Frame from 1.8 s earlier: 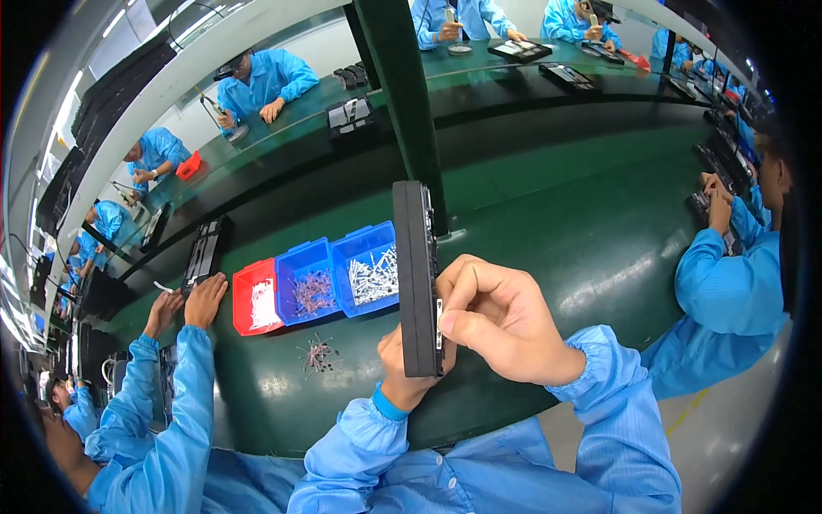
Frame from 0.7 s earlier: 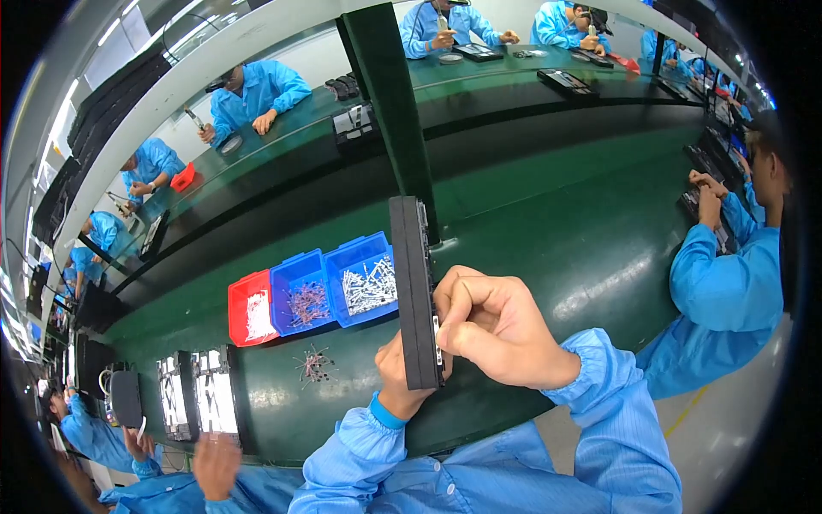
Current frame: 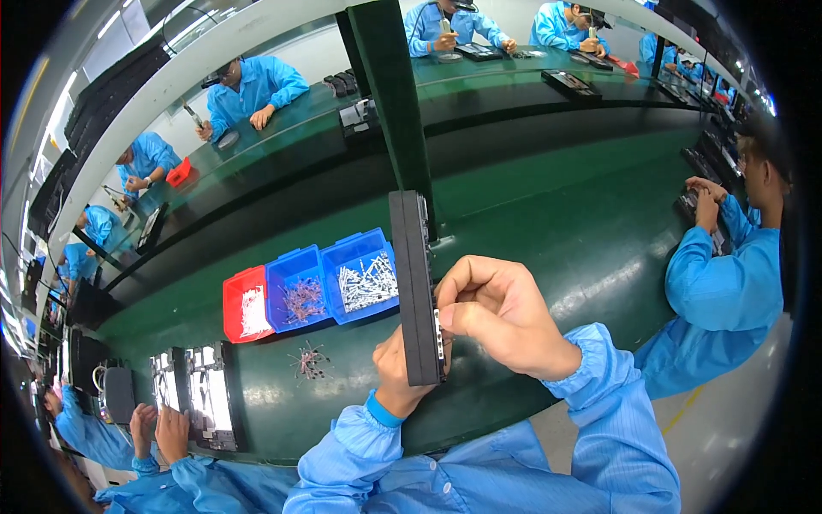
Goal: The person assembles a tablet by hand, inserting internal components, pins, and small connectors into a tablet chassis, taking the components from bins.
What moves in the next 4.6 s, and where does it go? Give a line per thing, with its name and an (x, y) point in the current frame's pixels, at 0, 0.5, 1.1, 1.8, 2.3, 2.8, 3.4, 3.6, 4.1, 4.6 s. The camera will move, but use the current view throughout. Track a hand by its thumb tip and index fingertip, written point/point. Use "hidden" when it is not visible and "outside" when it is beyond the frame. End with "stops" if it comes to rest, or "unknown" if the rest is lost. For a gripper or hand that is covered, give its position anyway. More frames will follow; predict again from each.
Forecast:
black tablet chassis: (415, 288) (421, 286) (422, 283) (417, 280) (397, 287) (442, 316) (484, 177) (468, 169) (445, 183) (445, 183)
left hand: (445, 334)/(435, 320) (445, 335)/(436, 313) (451, 336)/(438, 307) (452, 335)/(432, 299) (433, 336)/(428, 323) (467, 327)/(471, 322) (402, 395)/(397, 374) (331, 380)/(326, 368) (323, 362)/(323, 356) (322, 364)/(323, 356)
right hand: (446, 314)/(444, 308) (450, 319)/(446, 293) (450, 338)/(444, 288) (451, 332)/(444, 279) (493, 278)/(490, 239) (572, 328)/(552, 334) (553, 179)/(546, 180) (530, 176)/(531, 170) (512, 210)/(508, 200) (510, 210)/(506, 200)

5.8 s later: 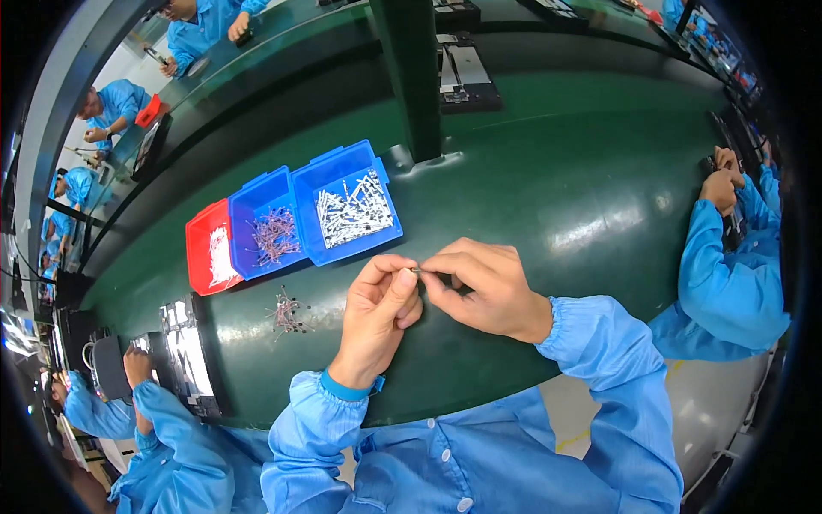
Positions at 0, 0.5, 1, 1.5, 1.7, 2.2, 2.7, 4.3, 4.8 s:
thin wire with connector: (419, 270) (417, 264) (415, 268) (425, 272) (427, 272) (430, 271) (413, 267) (448, 290) (437, 281)
right hand: (431, 277)/(432, 265) (442, 270)/(447, 266) (428, 279)/(427, 268) (434, 281)/(438, 274) (435, 279)/(438, 274) (438, 279)/(443, 274) (443, 247)/(448, 248) (472, 154)/(479, 143) unknown

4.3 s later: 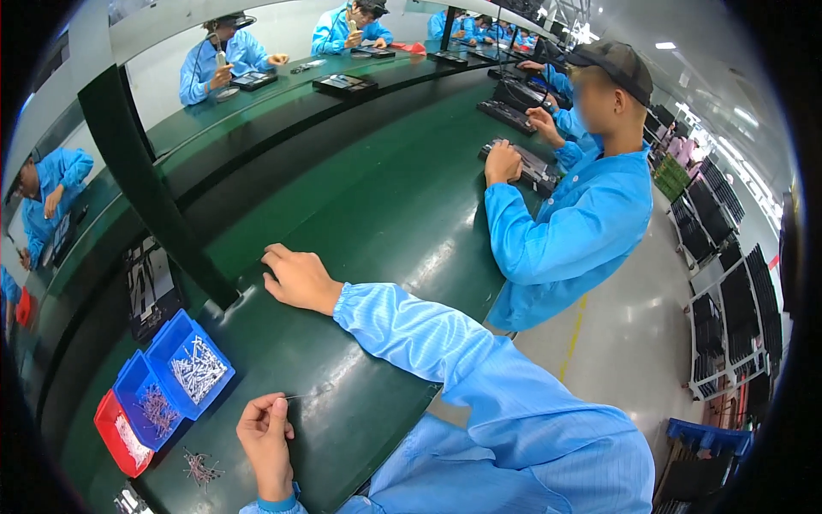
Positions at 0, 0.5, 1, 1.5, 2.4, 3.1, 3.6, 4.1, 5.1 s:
black tablet chassis: (529, 167) (529, 167) (529, 167) (529, 167) (342, 122) (326, 127) (318, 124) (294, 188) (335, 422)
thin wire with connector: (298, 397) (283, 395) (286, 396) (286, 396) (316, 390) (316, 388) (324, 391) (324, 391) (318, 412)
left hand: (280, 399)/(281, 400) (261, 401)/(265, 397) (264, 401)/(269, 398) (266, 401)/(271, 398) (302, 395)/(301, 390) (300, 392)/(302, 388) (310, 399)/(309, 389) (309, 396)/(308, 389) (317, 420)/(310, 414)

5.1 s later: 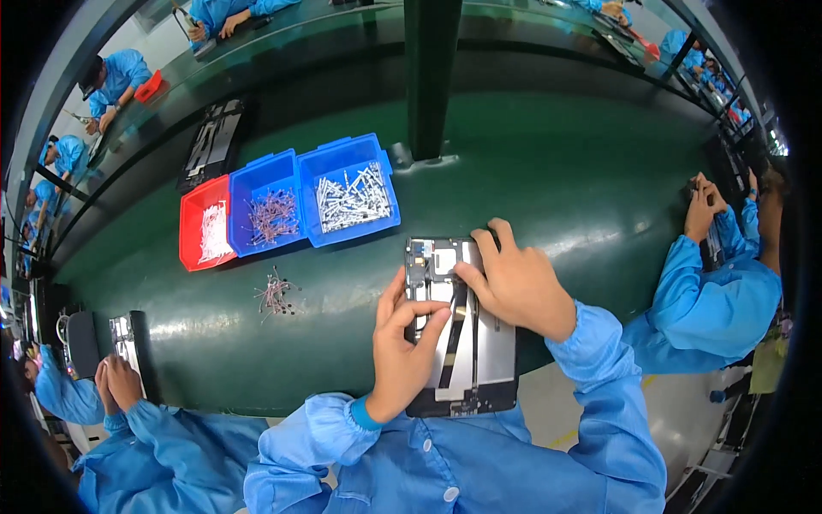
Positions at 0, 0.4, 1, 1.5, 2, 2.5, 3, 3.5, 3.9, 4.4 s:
thin wire with connector: (453, 307) (415, 304) stops
left hand: (447, 314)/(444, 305) (407, 314)/(407, 302) (391, 308)/(384, 282) (397, 306)/(395, 306) (395, 307)/(394, 308) (395, 308)/(394, 307) (397, 306)/(391, 307) (397, 312)/(393, 309) (400, 311)/(393, 309) (397, 318)/(396, 295)
right hand: (463, 269)/(483, 237) (433, 333)/(432, 297) (425, 313)/(426, 305) (421, 318)/(430, 311) (423, 318)/(424, 311) (423, 315)/(424, 308) (424, 317)/(427, 309) (423, 318)/(427, 310) (425, 317)/(427, 310) (422, 311)/(425, 303)

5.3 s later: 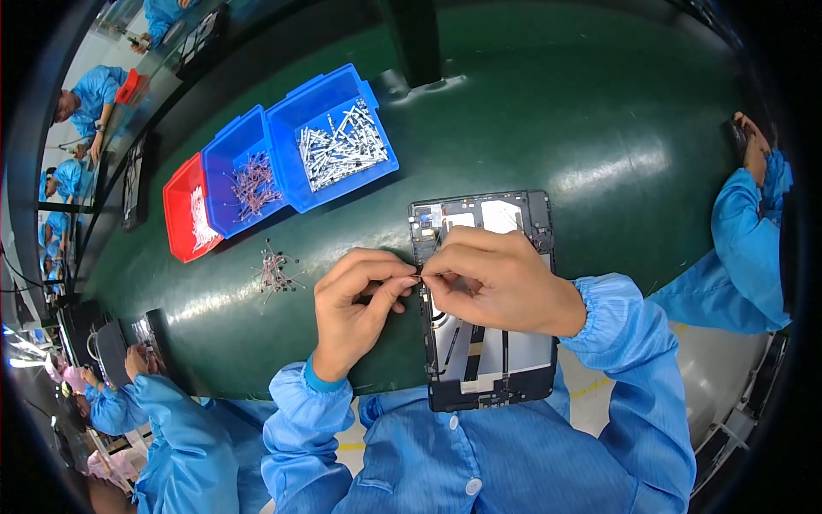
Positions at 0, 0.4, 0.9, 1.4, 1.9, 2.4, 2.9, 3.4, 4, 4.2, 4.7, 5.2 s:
left hand: (408, 279)/(411, 269) (404, 277)/(404, 254) (410, 271)/(405, 268) (409, 273)/(405, 271) (408, 275)/(402, 271) (409, 276)/(402, 272) (407, 273)/(403, 271) (407, 272)/(403, 273) (405, 272)/(402, 271) (412, 269)/(407, 265) (428, 266)/(417, 259) (378, 226)/(377, 227)

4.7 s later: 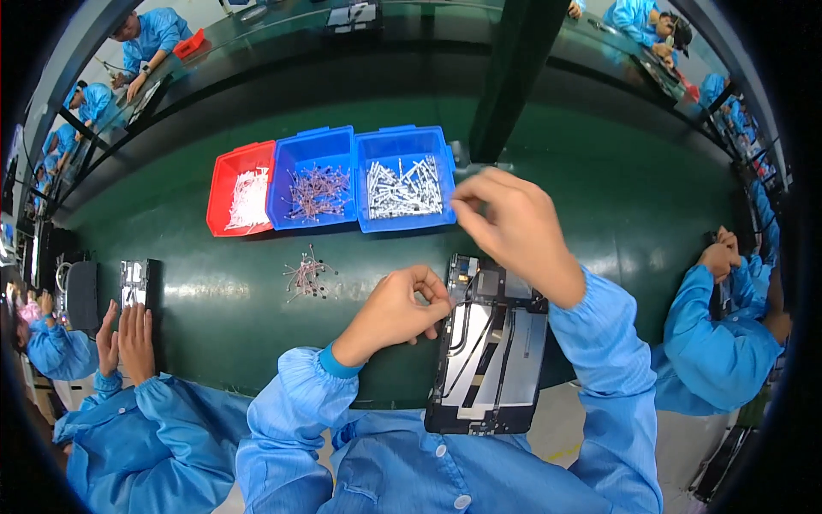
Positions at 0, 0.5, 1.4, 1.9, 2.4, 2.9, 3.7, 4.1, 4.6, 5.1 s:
black tablet chassis: (492, 347) (492, 347) (492, 347) (492, 347) (492, 347) (492, 347) (502, 195) (470, 195) (478, 198) (492, 205)
small white button strip: hidden hidden (442, 258) (439, 266) (469, 273) (526, 294) (633, 237) (565, 260) (564, 265) (564, 274)
left hand: (451, 306)/(441, 298) (424, 261)/(419, 263) (441, 275)/(440, 283) (433, 266)/(432, 264) (317, 215)/(324, 218) (421, 341)/(402, 295) (509, 261)/(510, 247) (489, 263)/(490, 243) (491, 265)/(491, 241) (502, 268)/(501, 245)
right hand: (463, 212)/(465, 209) (428, 186)/(429, 184) (454, 257)/(444, 250) (451, 271)/(451, 268) (471, 278)/(474, 274) (530, 293)/(533, 293) (643, 235)/(638, 234) (570, 258)/(575, 264) (570, 263)/(576, 270) (568, 268)/(580, 277)

